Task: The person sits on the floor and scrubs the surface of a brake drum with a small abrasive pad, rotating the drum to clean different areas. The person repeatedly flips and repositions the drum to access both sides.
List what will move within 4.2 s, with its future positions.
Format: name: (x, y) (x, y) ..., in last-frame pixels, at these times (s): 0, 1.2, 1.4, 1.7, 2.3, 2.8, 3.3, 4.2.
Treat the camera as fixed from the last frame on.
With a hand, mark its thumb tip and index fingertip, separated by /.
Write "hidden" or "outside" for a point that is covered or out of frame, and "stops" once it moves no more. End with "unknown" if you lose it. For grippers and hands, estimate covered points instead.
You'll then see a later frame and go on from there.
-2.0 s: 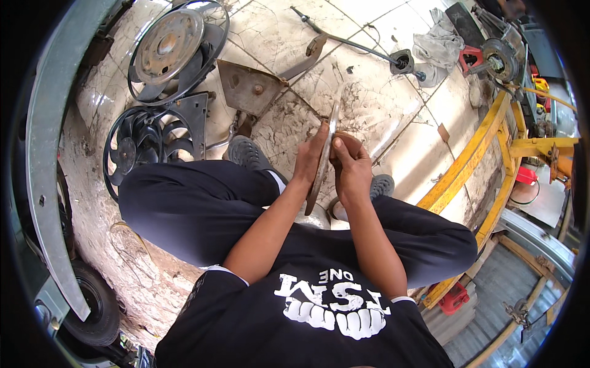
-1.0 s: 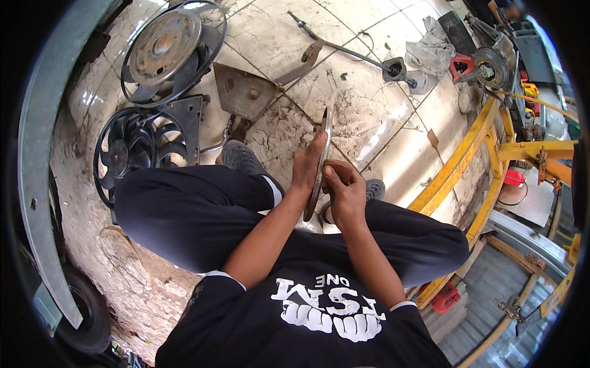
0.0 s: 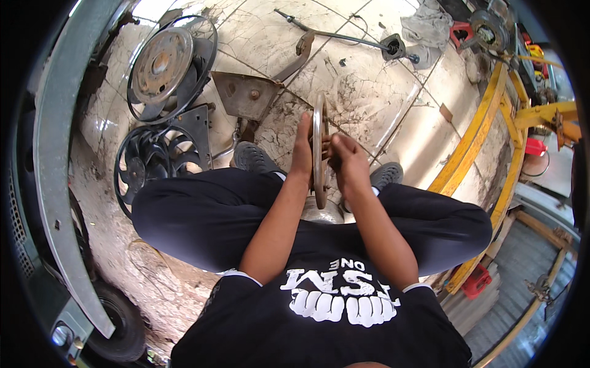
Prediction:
rusty round metal brake drum plate: (320, 150) (308, 140) (309, 139) (311, 140) (310, 146) stops
small brown abrasive pad: (332, 152) (302, 150) (301, 152) (302, 146) (299, 144) (299, 154) (296, 150) (302, 160)
left hand: (304, 115)/(329, 129) (276, 111)/(302, 114) (276, 112)/(304, 114) (278, 115)/(305, 114) (272, 125)/(298, 120) (267, 128)/(294, 123) (269, 129)/(297, 124) (270, 130)/(298, 127)
right hand: (334, 138)/(332, 137) (296, 154)/(298, 144) (295, 156)/(297, 147) (298, 150)/(297, 142) (293, 149)/(293, 142) (291, 156)/(294, 150) (290, 154)/(293, 150) (291, 161)/(299, 155)

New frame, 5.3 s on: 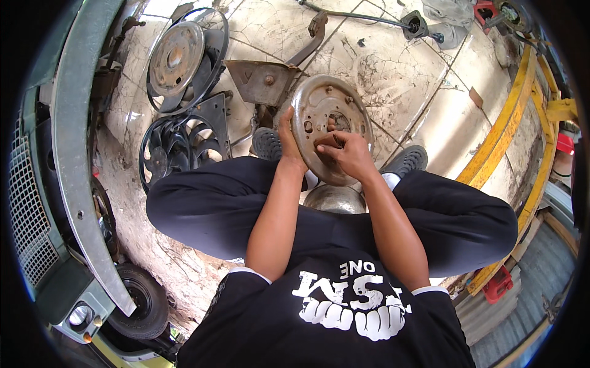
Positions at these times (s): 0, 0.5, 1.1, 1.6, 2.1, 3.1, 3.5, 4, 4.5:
small brown abrasive pad: (325, 142) (316, 129) (324, 145) (319, 133) (332, 147) (334, 122) (339, 140) (335, 127) (334, 130)
right hand: (321, 148)/(322, 141) (306, 135)/(311, 125) (318, 148)/(322, 138) (311, 134)/(319, 128) (318, 150)/(327, 143) (325, 125)/(336, 120) (328, 144)/(337, 139) (322, 131)/(329, 131) (322, 127)/(333, 131)

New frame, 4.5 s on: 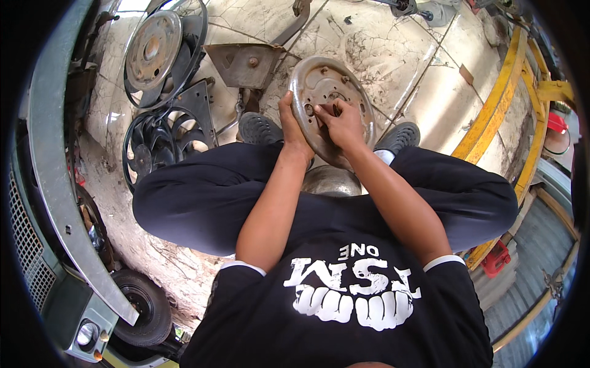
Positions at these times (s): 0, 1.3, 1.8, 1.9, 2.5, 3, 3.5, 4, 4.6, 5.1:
rusty round metal brake drum plate: (333, 110) (327, 117) (327, 115) (328, 116) (331, 117) (326, 90) (331, 83) (305, 86) (292, 89) (338, 77)
small brown abrasive pad: (326, 109) (333, 85) (336, 87) (325, 93) (335, 89) (363, 82) (346, 60) (339, 75) (315, 91) (345, 78)
left hand: (287, 92)/(314, 85) (288, 101)/(318, 96) (285, 102)/(316, 98) (279, 102)/(309, 95) (284, 102)/(316, 98) (313, 103)/(319, 83) (347, 80)/(326, 56) (287, 45)/(301, 54) (253, 67)/(259, 73) (343, 59)/(337, 44)
right hand: (313, 106)/(324, 110) (321, 85)/(325, 89) (325, 85)/(326, 92) (317, 92)/(323, 93) (325, 89)/(332, 93) (371, 69)/(366, 73) (340, 55)/(340, 59) (343, 58)/(339, 61) (307, 90)/(309, 87) (336, 75)/(345, 72)

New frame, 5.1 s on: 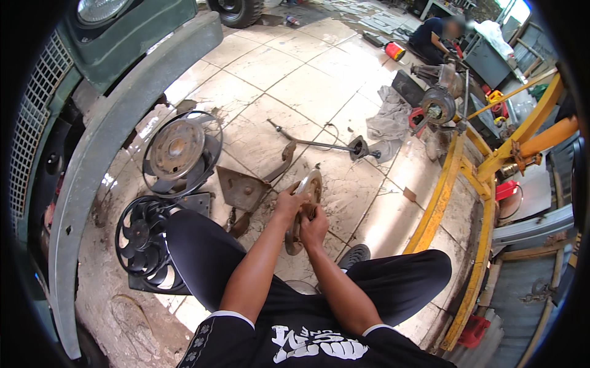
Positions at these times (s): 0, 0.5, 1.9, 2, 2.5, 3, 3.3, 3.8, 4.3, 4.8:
rusty round metal brake drum plate: (303, 210) (303, 213) (299, 227) (295, 227) (298, 225) (302, 231) (301, 229) (302, 235) stops
small brown abrasive pad: (308, 211) (310, 224) (303, 237) (299, 236) (295, 230) (295, 241) (298, 238) (299, 245) (288, 237) (294, 245)
left hand: (308, 197)/(305, 186) (297, 189)/(307, 196) (285, 222)/(299, 222) (281, 221)/(293, 222) (284, 226)/(291, 225) (291, 247)/(289, 244) (290, 243)/(288, 241) (290, 247)/(292, 243) (285, 249)/(286, 242) (281, 248)/(282, 242)
right hand: (302, 208)/(308, 206) (304, 223)/(308, 220) (297, 240)/(300, 235) (294, 239)/(297, 234) (292, 232)/(295, 228) (291, 240)/(292, 235) (293, 239)/(296, 233) (298, 244)/(296, 239) (288, 238)/(288, 232) (298, 250)/(294, 242)

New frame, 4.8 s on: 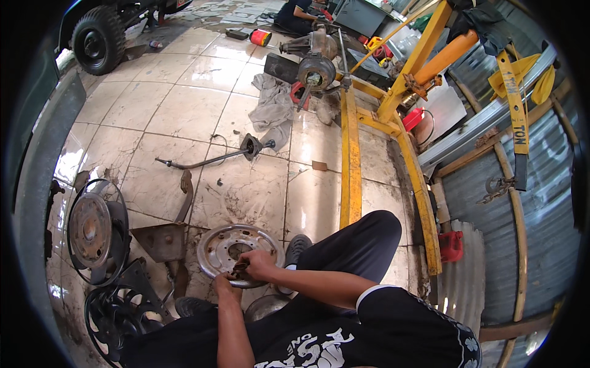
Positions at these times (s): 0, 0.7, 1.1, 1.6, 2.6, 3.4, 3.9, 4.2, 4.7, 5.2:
small brown abrasive pad: (240, 267) (237, 264) (245, 264) (269, 231) (238, 260) (232, 255) (238, 264) (238, 260) (228, 250) (235, 256)
left hand: (230, 275)/(228, 268) (240, 273)/(236, 268) (241, 274)/(237, 270) (231, 267)/(230, 266) (206, 257)/(212, 260) (210, 262)/(218, 265) (213, 263)/(220, 267) (209, 260)/(216, 263) (214, 264)/(218, 266) (214, 271)/(222, 269)
right hand: (246, 269)/(238, 263) (239, 266)/(235, 260) (245, 264)/(243, 261) (262, 233)/(263, 222) (232, 264)/(234, 260) (228, 258)/(234, 255) (233, 268)/(239, 263) (231, 264)/(237, 262) (221, 255)/(231, 254) (229, 261)/(236, 258)

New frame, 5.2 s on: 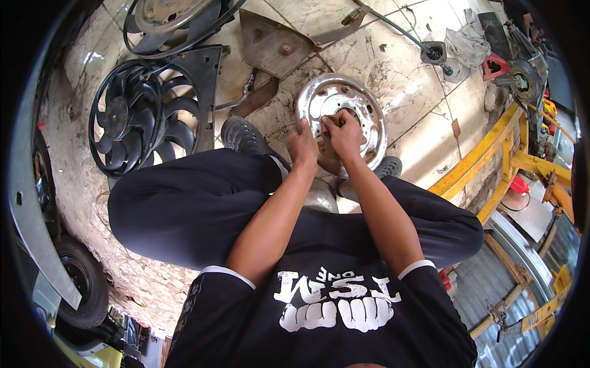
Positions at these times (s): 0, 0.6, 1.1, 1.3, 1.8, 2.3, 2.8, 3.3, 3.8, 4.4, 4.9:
rusty round metal brake drum plate: (341, 123) (344, 122) (337, 110) (324, 108) (349, 110) (357, 114) (340, 111) (324, 109) (322, 108) (325, 113) (327, 117)
small brown abrasive pad: (333, 120) (347, 92) (376, 115) (365, 118) (349, 106) (368, 97) (351, 96) (313, 93) (318, 92) (323, 99) (335, 86)
left hand: (303, 117)/(308, 120) (310, 116)/(309, 120) (328, 110)/(318, 108) (315, 109)/(303, 107) (346, 116)/(337, 92) (362, 121)/(355, 98) (349, 83)/(348, 84) (310, 74)/(326, 77) (303, 75)/(319, 77) (313, 87)/(325, 86) (319, 101)/(323, 100)
right hand: (323, 119)/(332, 122) (338, 89)/(346, 93) (388, 101)/(387, 101) (376, 103)/(374, 103) (350, 98)/(347, 99) (363, 92)/(361, 90) (341, 96)/(344, 87) (308, 95)/(313, 87) (306, 93)/(312, 89) (313, 96)/(317, 95) (322, 84)/(320, 85)

